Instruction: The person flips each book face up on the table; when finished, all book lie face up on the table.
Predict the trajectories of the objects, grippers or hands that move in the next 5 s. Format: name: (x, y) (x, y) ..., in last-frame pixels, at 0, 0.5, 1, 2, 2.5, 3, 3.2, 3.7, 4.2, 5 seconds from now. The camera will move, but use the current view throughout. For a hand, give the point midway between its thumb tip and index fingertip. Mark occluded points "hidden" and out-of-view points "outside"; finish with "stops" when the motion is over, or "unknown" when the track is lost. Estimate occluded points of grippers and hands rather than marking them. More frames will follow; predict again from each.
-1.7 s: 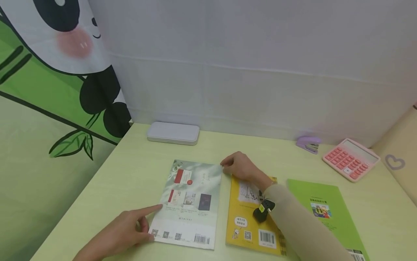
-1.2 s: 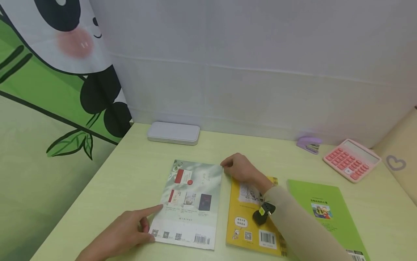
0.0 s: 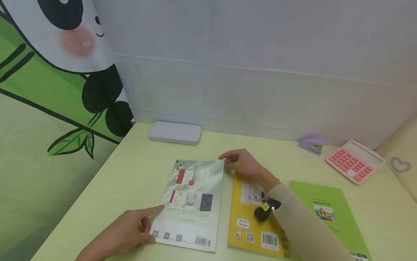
white magazine: (191, 202) (192, 202) (192, 203) (187, 199) (185, 197) (184, 194) (184, 190) (186, 183) (186, 177) (186, 166)
left hand: (156, 221) (156, 221) (156, 221) (160, 227) (161, 228) (160, 227) (157, 227) (152, 222) (148, 215) (139, 184)
right hand: (216, 163) (212, 163) (213, 163) (212, 159) (211, 158) (211, 154) (211, 152) (210, 146) (212, 140) (223, 131)

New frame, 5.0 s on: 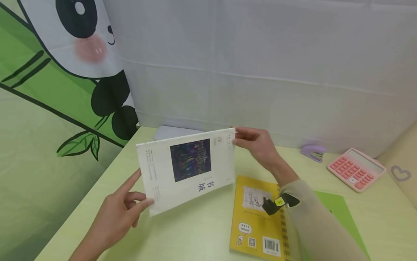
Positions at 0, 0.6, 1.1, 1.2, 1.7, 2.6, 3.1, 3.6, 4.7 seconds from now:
white magazine: (190, 168) (192, 170) (195, 175) (197, 177) (201, 188) (201, 194) stops
left hand: (144, 185) (144, 179) (148, 183) (150, 185) (156, 196) (158, 203) (158, 206) (158, 207) (155, 183)
right hand: (226, 135) (228, 136) (230, 143) (231, 145) (229, 156) (224, 163) (224, 165) (224, 166) (241, 180)

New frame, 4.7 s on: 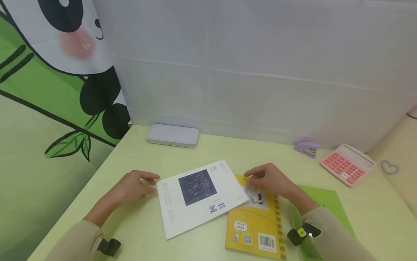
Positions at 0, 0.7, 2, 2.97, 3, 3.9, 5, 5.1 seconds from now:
white magazine: (201, 196) (200, 196) (192, 198) (185, 201) (185, 201) (187, 199) (193, 186) (193, 186)
left hand: (152, 184) (156, 184) (149, 200) (148, 214) (148, 214) (151, 216) (157, 200) (157, 200)
right hand: (240, 179) (238, 193) (230, 177) (216, 168) (216, 167) (213, 171) (215, 163) (216, 163)

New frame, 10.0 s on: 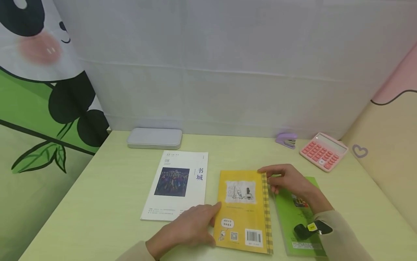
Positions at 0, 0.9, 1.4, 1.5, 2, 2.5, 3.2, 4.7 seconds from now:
yellow cartoon book: (243, 208) (244, 205) (245, 204) (245, 204) (245, 201) (244, 193) (235, 180) (227, 171)
left hand: (213, 227) (221, 226) (219, 226) (219, 226) (217, 225) (213, 222) (202, 196) (187, 173)
right hand: (257, 176) (263, 173) (264, 172) (265, 173) (266, 169) (267, 164) (265, 155) (255, 153)

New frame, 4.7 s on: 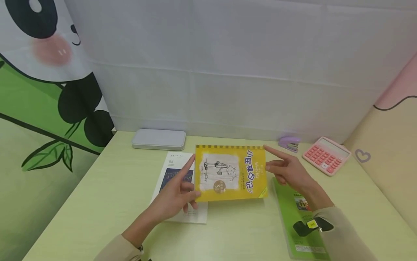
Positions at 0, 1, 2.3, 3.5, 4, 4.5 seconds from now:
yellow cartoon book: (231, 173) (229, 184) (228, 188) stops
left hand: (192, 173) (191, 183) (190, 188) (191, 169) (191, 170) (189, 177)
right hand: (259, 155) (250, 168) (249, 174) (253, 195) (253, 194) (254, 187)

